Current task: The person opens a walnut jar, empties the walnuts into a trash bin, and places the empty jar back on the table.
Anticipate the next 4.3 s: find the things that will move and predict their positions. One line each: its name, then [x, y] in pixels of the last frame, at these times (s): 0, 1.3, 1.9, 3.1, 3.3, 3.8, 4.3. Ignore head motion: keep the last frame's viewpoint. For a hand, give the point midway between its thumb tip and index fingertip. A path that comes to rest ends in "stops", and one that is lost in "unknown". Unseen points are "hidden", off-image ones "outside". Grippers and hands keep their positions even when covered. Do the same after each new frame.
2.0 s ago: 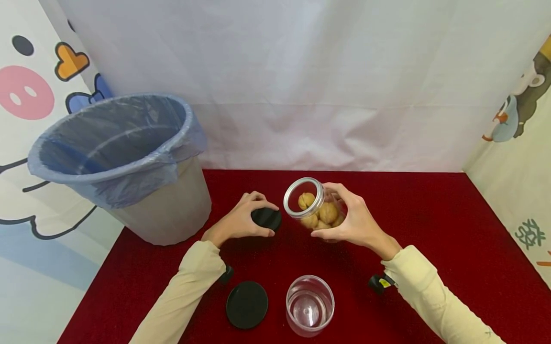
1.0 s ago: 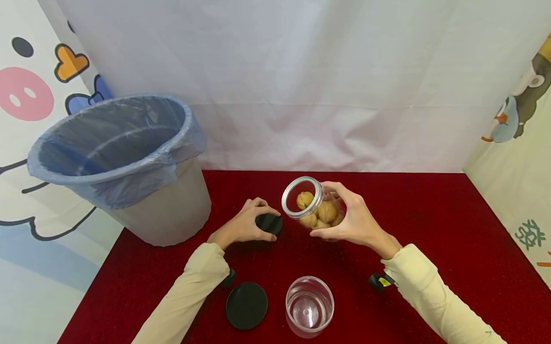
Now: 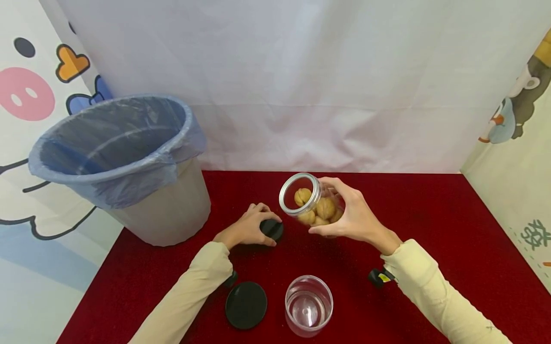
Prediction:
clear plastic jar with silver rim: [312, 201] [311, 192] [310, 189] [307, 179] [306, 178] [303, 174] [298, 170]
walnuts: [315, 207] [315, 199] [315, 196] [314, 185] [313, 185] [310, 181] [305, 177]
left hand: [275, 230] [272, 224] [263, 209] [240, 187] [235, 184] [224, 175] [204, 168]
right hand: [308, 205] [308, 196] [308, 194] [305, 184] [305, 183] [302, 180] [297, 175]

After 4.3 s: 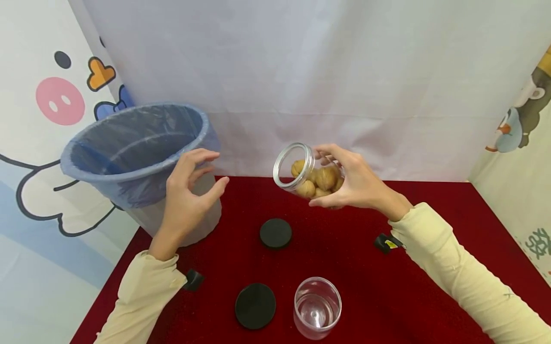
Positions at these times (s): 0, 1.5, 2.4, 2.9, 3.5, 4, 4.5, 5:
clear plastic jar with silver rim: [308, 173] [286, 159] [267, 150] [256, 147] [244, 138] [235, 127] [221, 121] [213, 116]
walnuts: [315, 180] [295, 165] [277, 157] [268, 153] [255, 145] [242, 131] [224, 126] [212, 124]
left hand: [221, 169] [116, 160] [115, 180] stops
right hand: [307, 177] [285, 165] [267, 157] [257, 154] [245, 145] [235, 132] [221, 126] [211, 121]

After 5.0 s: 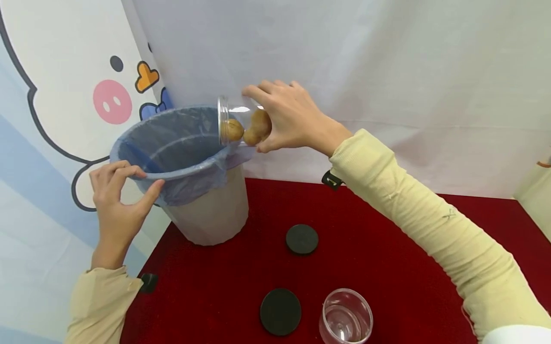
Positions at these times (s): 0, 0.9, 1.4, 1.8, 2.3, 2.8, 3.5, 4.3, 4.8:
clear plastic jar with silver rim: [251, 120] [238, 116] [233, 117] [231, 117] [230, 116] [227, 115] [227, 113] [228, 114] [227, 109]
walnuts: [249, 129] [238, 126] [233, 128] [233, 127] [234, 126] [229, 127] stops
right hand: [249, 126] [241, 118] [241, 116] [238, 114] [238, 111] [233, 112] stops

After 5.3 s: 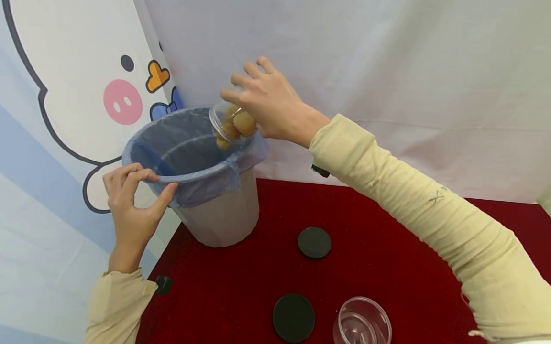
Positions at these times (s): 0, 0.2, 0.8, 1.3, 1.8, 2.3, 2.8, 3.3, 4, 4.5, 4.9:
clear plastic jar with silver rim: [240, 109] [237, 108] [233, 111] [234, 110] [241, 107] [238, 106] [238, 104] [242, 101] [234, 110] [231, 105] [230, 117]
walnuts: [238, 125] [237, 124] [233, 127] [235, 130] [242, 129] [237, 133] [222, 153] hidden hidden hidden hidden
right hand: [242, 112] [240, 113] [237, 116] [236, 111] [238, 113] [230, 116] [228, 113] [232, 111] [222, 121] [217, 117] [216, 128]

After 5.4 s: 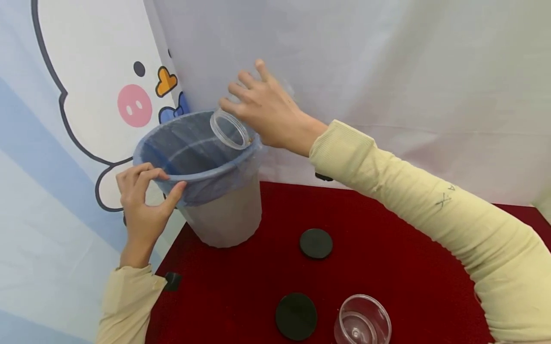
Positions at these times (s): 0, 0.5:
clear plastic jar with silver rim: [247, 109] [265, 116]
right hand: [243, 118] [265, 117]

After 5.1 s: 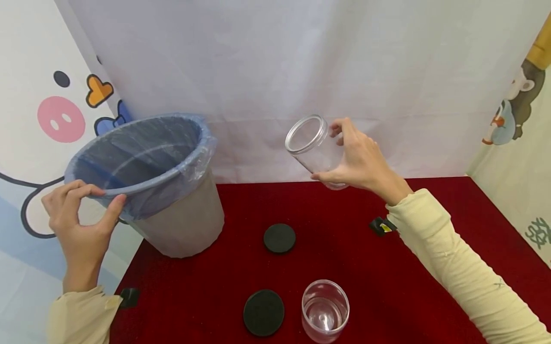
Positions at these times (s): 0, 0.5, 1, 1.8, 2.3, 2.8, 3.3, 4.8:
clear plastic jar with silver rim: [319, 150] [323, 159] [330, 167] [335, 176] [338, 183] [339, 188] [339, 195] [340, 211]
right hand: [316, 155] [320, 163] [327, 169] [331, 178] [333, 185] [334, 190] [333, 196] [334, 211]

